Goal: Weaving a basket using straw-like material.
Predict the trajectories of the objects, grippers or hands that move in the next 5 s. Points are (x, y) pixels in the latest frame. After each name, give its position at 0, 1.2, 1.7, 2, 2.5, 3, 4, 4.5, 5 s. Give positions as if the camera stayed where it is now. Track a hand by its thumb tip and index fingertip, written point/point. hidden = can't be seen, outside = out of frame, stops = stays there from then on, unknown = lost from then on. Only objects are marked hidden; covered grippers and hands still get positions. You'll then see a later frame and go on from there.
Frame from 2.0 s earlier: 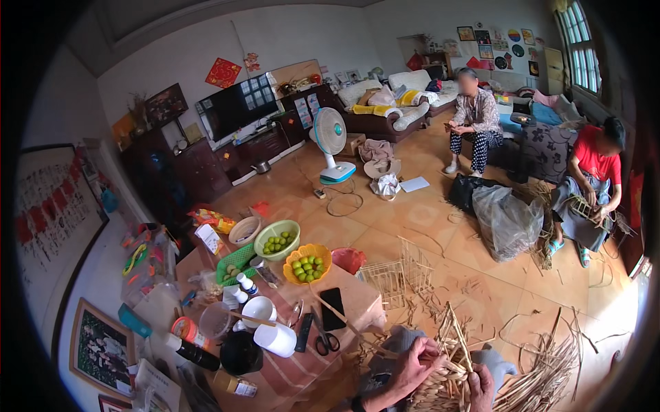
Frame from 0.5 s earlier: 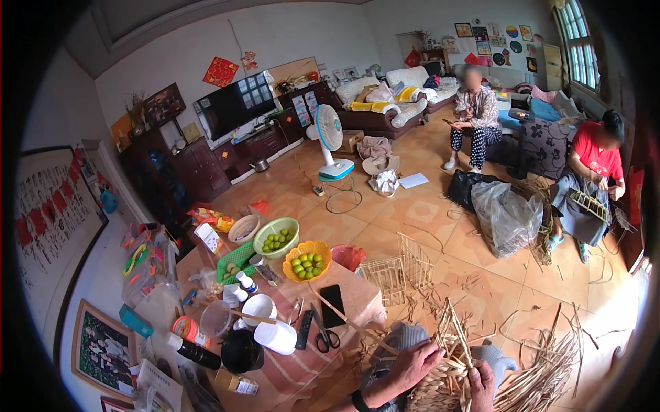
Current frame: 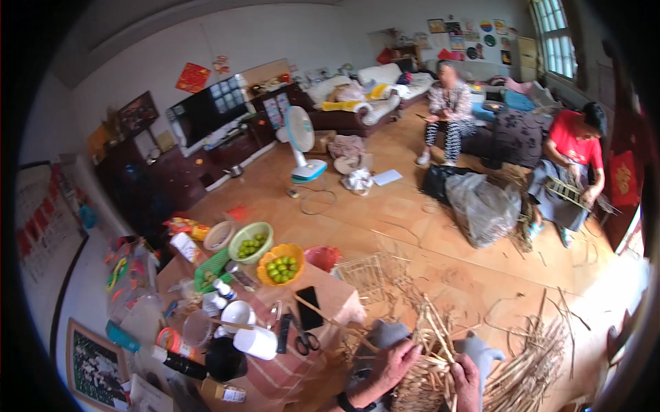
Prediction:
forked dried straw strand: hidden outside outside (482, 400) (490, 369) (489, 373) (476, 337) (425, 304) (407, 310)
left hand: (419, 349)/(413, 350) (412, 355)/(404, 351) (429, 367)/(431, 350) (436, 370)/(440, 352) (432, 371)/(438, 357) (429, 371)/(435, 354) (439, 361)/(444, 347) (445, 349)/(442, 345) (439, 342)/(437, 342)
right hand: (453, 367)/(453, 358) (452, 366)/(448, 365) (438, 408)/(435, 392) (470, 385)/(462, 396) (504, 353)/(487, 367) (504, 362)/(490, 375) (441, 356)/(439, 342) (436, 374)/(450, 357) (445, 366)/(452, 357)

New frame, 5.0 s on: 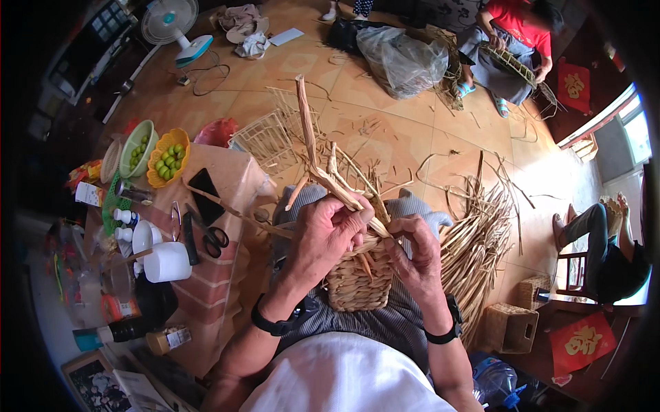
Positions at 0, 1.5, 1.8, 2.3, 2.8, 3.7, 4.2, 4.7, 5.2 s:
flat dried straw strand: (251, 220) (393, 158) (472, 233) (431, 253) (403, 252) (426, 256) (422, 255) stops
forked dried straw strand: (316, 170) (284, 247) (275, 221) (284, 230) (288, 212) (346, 250) (363, 259) (383, 267) (385, 263)
left hand: (370, 211)/(367, 210) (340, 244)/(342, 241) (323, 216)/(331, 224) (347, 226)/(347, 222) (350, 220)/(351, 219) (370, 239)/(366, 232) (363, 246)/(371, 234) (369, 245)/(381, 234) (366, 242)/(374, 236)
right hand: (386, 242)/(392, 230) (388, 228)/(391, 226) (440, 237)/(421, 262) (388, 288)/(394, 285) (378, 251)/(390, 238) (377, 231)/(384, 215) (387, 223)/(379, 222) (385, 224)/(371, 225) (382, 224)/(369, 221)

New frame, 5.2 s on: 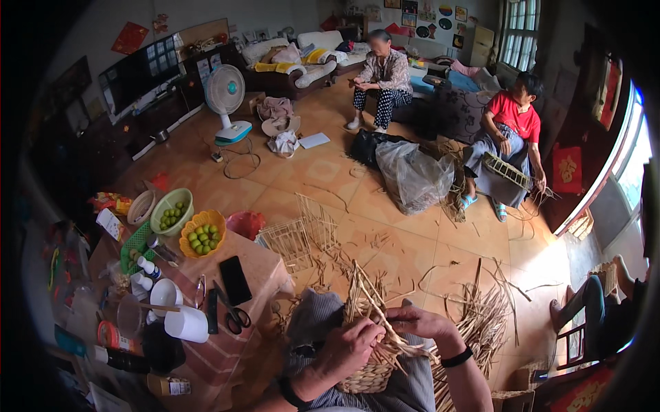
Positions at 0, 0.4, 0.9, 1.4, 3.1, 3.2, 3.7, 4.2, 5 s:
flat dried straw strand: (415, 350) hidden hidden hidden hidden hidden (333, 340) (318, 315) (320, 321)
forked dried straw strand: (388, 355) hidden hidden hidden hidden hidden (300, 328) (311, 315) (322, 326)
left hand: (374, 339)/(381, 334) (382, 339)/(389, 330) (370, 331)/(375, 323) (372, 331)/(377, 312) (366, 318)/(357, 317) (348, 319)/(343, 315) (296, 325)/(309, 320) (295, 318)/(302, 305) (317, 319)/(330, 328)
right hand: (387, 326)/(377, 323) (379, 316)/(375, 309) (388, 325)/(374, 314) (410, 285)/(398, 288) (377, 323)/(371, 314) (377, 323)/(370, 316) (380, 318)/(371, 321) (362, 334)/(364, 320) (372, 332)/(372, 326)

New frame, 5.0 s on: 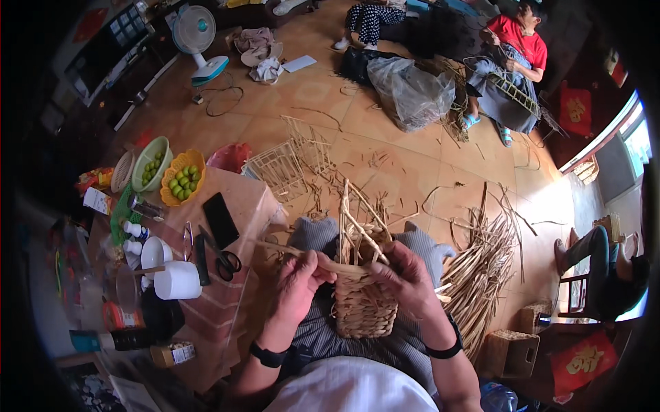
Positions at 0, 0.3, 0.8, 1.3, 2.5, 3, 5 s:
flat dried straw strand: (309, 257) (310, 256) (301, 246) (301, 246) (293, 247) (333, 249) hidden
forked dried straw strand: (315, 262) (315, 259) (412, 292) (352, 339) (318, 367) (296, 362) hidden
left hand: (309, 254)/(324, 263) (290, 247)/(310, 258) (370, 286)/(376, 269) (376, 280)/(374, 271) (341, 309)/(341, 299) (331, 282)/(340, 278) (371, 246)/(387, 208)
right hand: (372, 266)/(372, 258) (395, 276)/(397, 263) (417, 307)/(422, 293) (375, 312)/(381, 300) (353, 275)/(349, 257) (356, 259)/(360, 254) (374, 274)/(370, 257)

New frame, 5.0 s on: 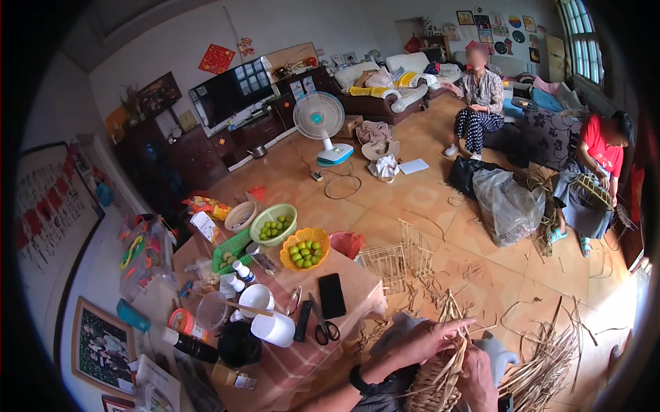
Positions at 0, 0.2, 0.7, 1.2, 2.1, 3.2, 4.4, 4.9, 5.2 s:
flat dried straw strand: hidden hidden (483, 347) (483, 363) (482, 388) (500, 333) (510, 351) (515, 348) (524, 339)
forked dried straw strand: hidden hidden hidden hidden hidden (392, 351) (365, 341) (407, 351) (420, 349)
left hand: (454, 343)/(474, 314) (455, 343)/(472, 314) (449, 348)/(458, 316) (421, 352)/(411, 342) (427, 359)/(422, 367) (352, 344)/(369, 335) (315, 293)/(324, 290) (430, 365)/(429, 346) (429, 354)/(427, 346)
right hand: (448, 367)/(449, 353) (454, 368)/(455, 354) (452, 360)/(455, 351) (449, 365)/(457, 352) (447, 362)/(448, 348) (468, 350)/(455, 351) (482, 343)/(465, 354) (488, 341)/(471, 353) (492, 334)/(472, 346)

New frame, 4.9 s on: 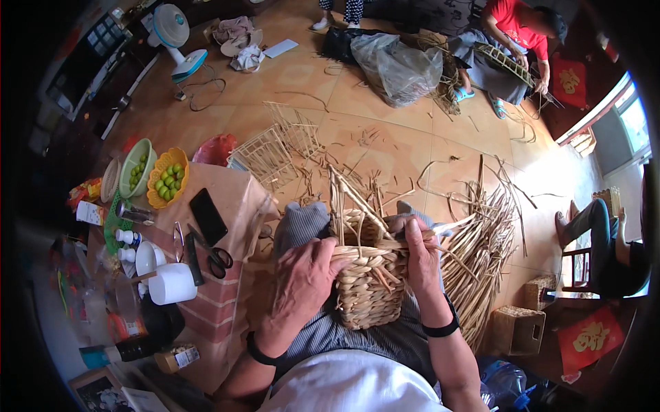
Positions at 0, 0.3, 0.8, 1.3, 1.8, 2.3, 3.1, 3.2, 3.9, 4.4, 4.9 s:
partly woven straw basket: (369, 274) (369, 274) (375, 267) (370, 263) (373, 261) (371, 269) (369, 275) (370, 276) (371, 272) (371, 272) (371, 260)
flat dried straw strand: (452, 227) (464, 220) (266, 305) (280, 315) (289, 265) (275, 130) (406, 272) (403, 272) (421, 279) (417, 290) (417, 290)
forked dried straw strand: (309, 255) (325, 248) (306, 256) (284, 266) (349, 352) (325, 312) (378, 192) (358, 210) (312, 247) (312, 234) (341, 242)
left hand: (345, 265)/(335, 241) (338, 251)/(333, 240) (321, 250)/(338, 247) (316, 281)/(324, 254) (374, 299)/(379, 277) (358, 285)/(366, 277) (365, 211)/(359, 193) (368, 220)/(353, 196) (280, 221)/(282, 222) (324, 245)/(330, 231) (353, 248)/(351, 232)
right hand: (411, 219)/(393, 237) (412, 214)/(388, 233) (287, 298)/(287, 283) (255, 324)/(269, 305) (329, 253)/(318, 231) (367, 184)/(360, 198) (454, 236)/(441, 258) (454, 238)/(440, 260) (477, 259)/(463, 265) (430, 238)/(441, 223) (400, 208)/(398, 225)

